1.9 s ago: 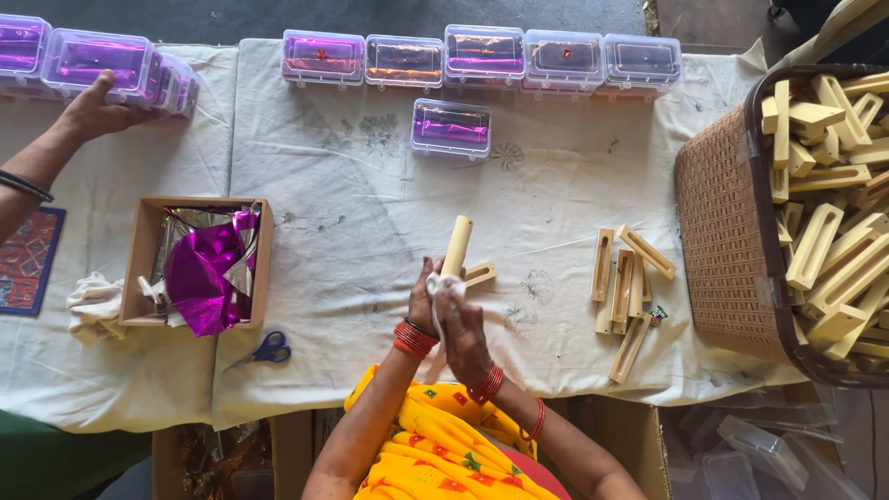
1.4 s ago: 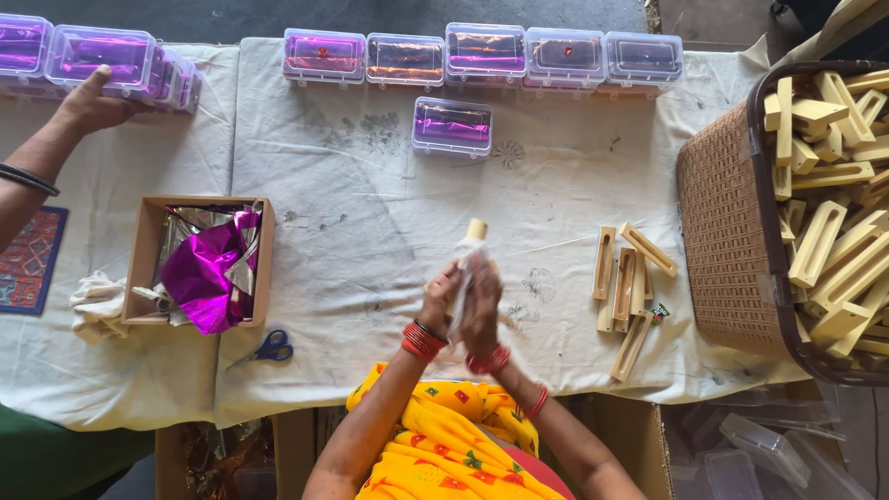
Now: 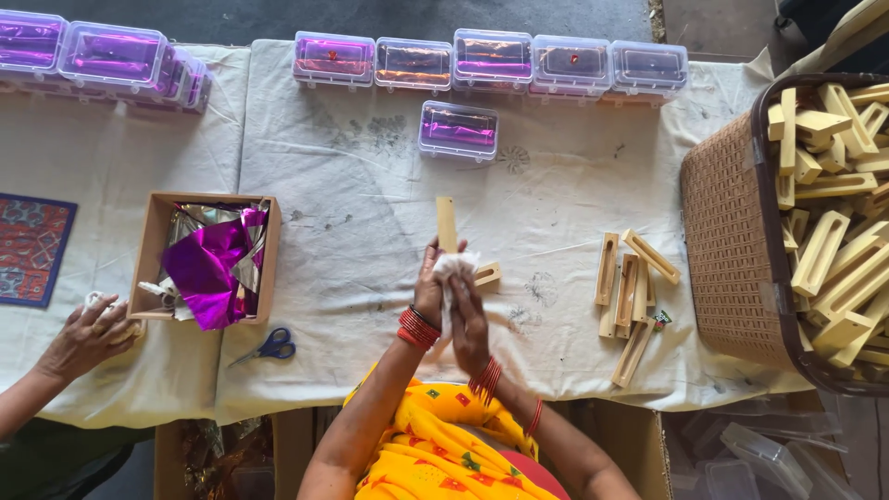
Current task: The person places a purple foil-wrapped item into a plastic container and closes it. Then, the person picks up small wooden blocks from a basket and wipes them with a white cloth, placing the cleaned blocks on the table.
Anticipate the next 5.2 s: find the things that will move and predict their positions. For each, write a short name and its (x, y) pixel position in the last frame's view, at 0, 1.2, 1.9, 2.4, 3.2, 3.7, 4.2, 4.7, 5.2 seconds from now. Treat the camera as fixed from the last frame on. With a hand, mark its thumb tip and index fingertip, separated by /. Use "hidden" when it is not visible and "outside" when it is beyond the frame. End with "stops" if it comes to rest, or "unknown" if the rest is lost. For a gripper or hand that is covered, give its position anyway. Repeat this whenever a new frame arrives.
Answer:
white wiping cloth: (454, 268) (461, 284) (454, 262) (437, 293) (473, 240) (441, 276) (449, 272) (466, 241) (486, 229)
slotted wooden block: (447, 237) (455, 252) (464, 277) (444, 257) (463, 289) (455, 254) (454, 254) (454, 274) (465, 277)
left hand: (435, 250)/(445, 234) (443, 258)/(455, 246) (422, 263)/(463, 271) (426, 260)/(447, 257) (454, 276)/(458, 257) (437, 262)/(444, 241) (440, 265)/(447, 244) (412, 245)/(466, 257) (459, 263)/(465, 256)
right hand: (455, 308)/(454, 279) (476, 305)/(463, 293) (458, 286)/(447, 269) (457, 321)/(438, 298) (470, 276)/(468, 251) (477, 295)/(448, 275) (464, 314)/(452, 287) (474, 283)/(456, 265) (494, 258)/(492, 222)

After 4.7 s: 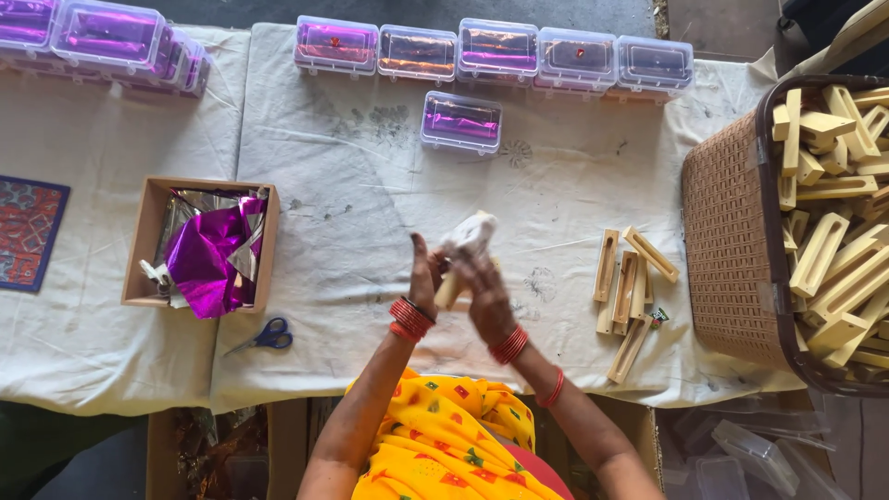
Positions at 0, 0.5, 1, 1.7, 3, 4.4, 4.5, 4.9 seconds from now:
white wiping cloth: (471, 236) (491, 226) (486, 226) (465, 250) (483, 242) (484, 232) (475, 237) (491, 245)
slotted wooden block: (458, 269) (468, 272) (464, 276) (461, 260) (468, 257) (468, 269) (464, 262) (479, 281)
left hand: (417, 239)/(470, 252) (463, 258)/(468, 252) (456, 262)/(467, 250) (443, 252)/(462, 256) (459, 255)/(469, 247) (464, 259)/(477, 253) (448, 248)/(473, 261) (482, 283)/(483, 260)
right hand: (478, 279)/(460, 260) (498, 255)/(498, 218) (497, 253)/(489, 228) (480, 272)/(469, 246) (491, 263)/(479, 251) (497, 262)/(476, 237) (481, 288)/(458, 266) (510, 267)/(497, 228)

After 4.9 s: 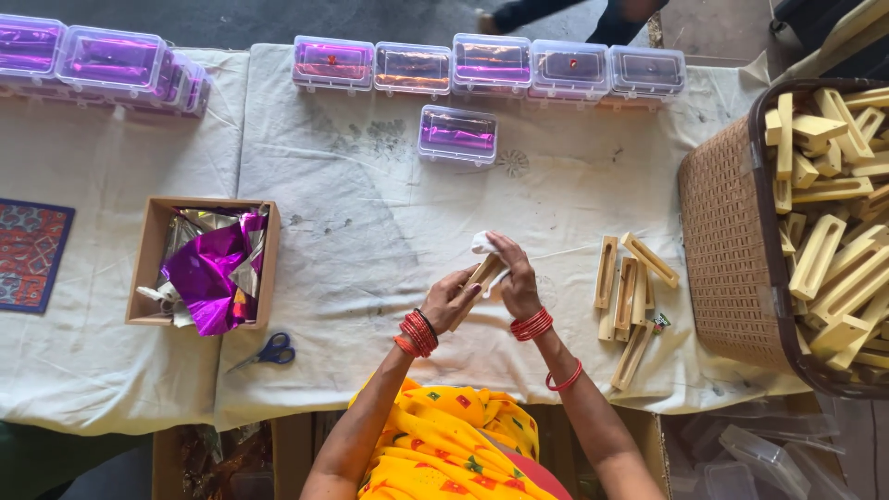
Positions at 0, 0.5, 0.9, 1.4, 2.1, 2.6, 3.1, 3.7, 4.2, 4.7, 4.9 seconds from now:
white wiping cloth: (488, 250) (455, 267) (490, 223) (453, 263) (469, 243) (436, 286) (443, 281) (460, 250) (473, 245) (485, 288) (514, 297)
slotted wooden block: (476, 286) (450, 253) (471, 286) (460, 268) (457, 289) (430, 254) (438, 253) (455, 271) (458, 284) (459, 266) (440, 250)
left hand: (480, 288)/(480, 265) (448, 262)/(456, 251) (463, 281)/(468, 261) (445, 265)/(451, 249) (458, 272)/(467, 260) (424, 251)/(427, 236) (428, 251)/(432, 234) (445, 259)/(453, 242) (437, 248)/(463, 257) (467, 284)/(463, 249) (448, 263)/(447, 231)
right hand: (507, 271)/(493, 233) (461, 300)/(460, 263) (480, 259)/(493, 226) (466, 290)/(454, 268) (481, 285)/(481, 251) (455, 319)/(439, 289) (453, 319)/(450, 288) (467, 283)/(455, 258) (468, 267)/(459, 242) (501, 277)/(495, 265) (535, 299)/(527, 280)

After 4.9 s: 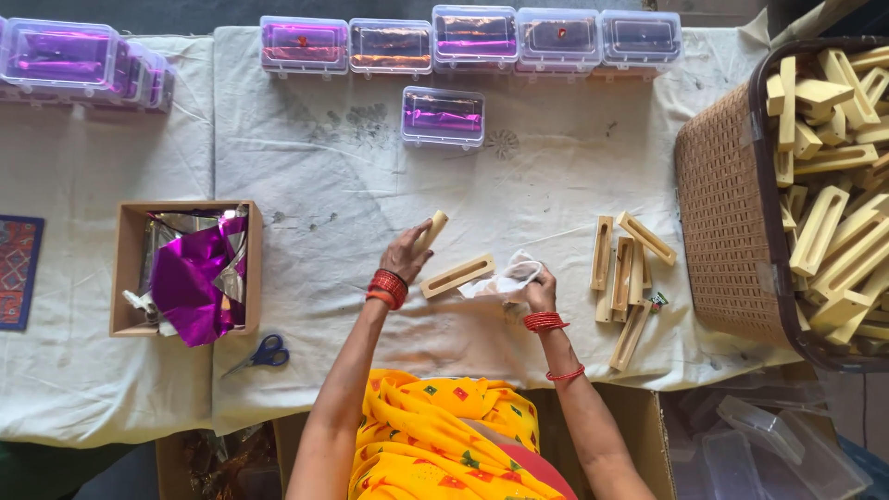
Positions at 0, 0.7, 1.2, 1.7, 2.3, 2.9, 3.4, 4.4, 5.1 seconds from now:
white wiping cloth: (504, 279) (507, 283) (448, 266) (438, 250) (457, 225) (476, 208) (471, 213) (450, 249) (478, 205)
slotted wooden block: (457, 276) (460, 262) (456, 248) (441, 232) (444, 254) (445, 274) (446, 274) (449, 248) (452, 284)
left hand: (434, 250)/(430, 218) (462, 272)/(454, 250) (433, 235)/(462, 250) (389, 217)/(441, 219) (409, 217)/(463, 226) (450, 235)/(461, 223) (440, 226)/(460, 223) (393, 219)/(448, 212) (451, 232)/(464, 215)
right hand: (525, 281)/(516, 262) (494, 296)/(509, 262) (470, 278)/(451, 268) (454, 266)/(432, 258) (461, 245)/(444, 230) (488, 227)/(470, 211) (481, 243)/(458, 229) (462, 274)/(440, 265) (489, 237)/(470, 217)

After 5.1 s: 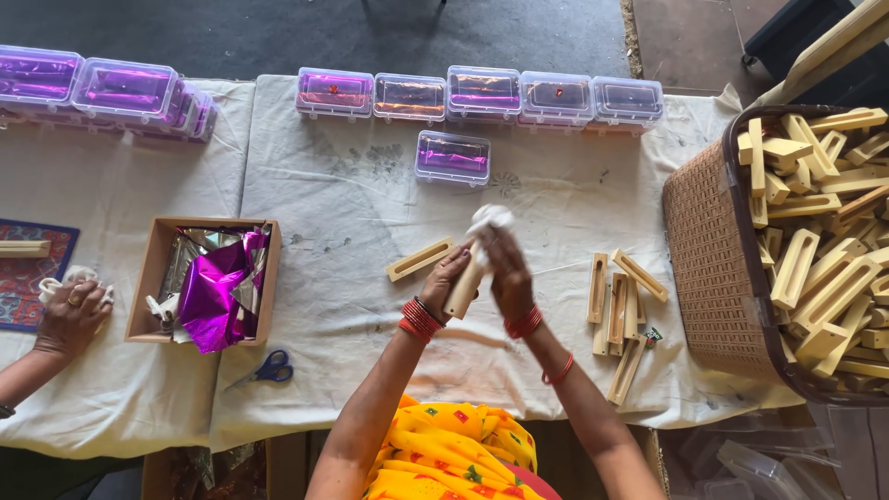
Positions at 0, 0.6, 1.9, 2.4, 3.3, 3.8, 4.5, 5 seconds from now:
white wiping cloth: (489, 225) (496, 216) (484, 230) (486, 230) (461, 281) (496, 237) (492, 240) (467, 271)
slotted wooden block: (468, 276) (474, 272) (467, 282) (466, 273) (467, 251) (469, 269) (474, 277) (471, 263)
left hand: (463, 254)/(474, 240) (434, 237)/(483, 242) (468, 253)/(486, 251) (463, 248)/(477, 243) (451, 248)/(464, 235) (468, 252)/(476, 237) (470, 257)/(485, 248) (457, 247)/(473, 239)
right hand: (498, 256)/(483, 234) (500, 246)/(482, 225) (487, 263)/(480, 233) (499, 266)/(478, 246) (473, 300)/(459, 293) (494, 254)/(486, 246) (498, 262)/(482, 242) (473, 290)/(461, 272)

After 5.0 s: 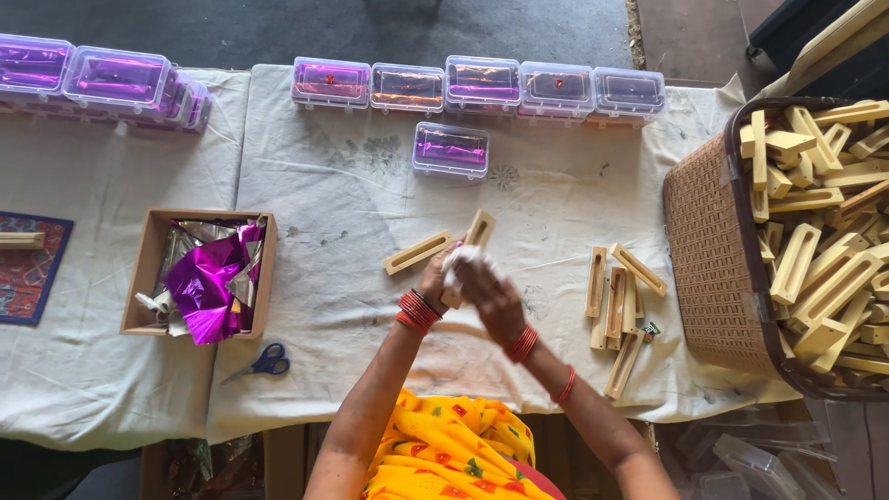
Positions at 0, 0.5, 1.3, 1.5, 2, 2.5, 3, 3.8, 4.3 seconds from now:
white wiping cloth: (464, 265) (452, 278) (499, 226) (498, 226) (449, 265) (441, 275) (455, 251) (451, 278) (447, 285)
slotted wooden block: (468, 257) (461, 247) (474, 274) (472, 264) (449, 245) (446, 244) (457, 239) (450, 245) (440, 245)
left hand: (454, 242)/(471, 233) (439, 235)/(460, 229) (474, 251)/(485, 241) (470, 250)/(482, 245) (442, 239)/(455, 222) (414, 234)/(450, 225) (419, 233)/(469, 232) (435, 240)/(461, 227) (428, 236)/(437, 219)
right hand: (471, 285)/(459, 267) (470, 307)/(444, 288) (507, 260)/(487, 237) (507, 254)/(513, 216) (479, 288)/(456, 268) (467, 299)/(440, 277) (475, 279)/(456, 254) (474, 301)/(454, 274) (469, 303)/(462, 274)

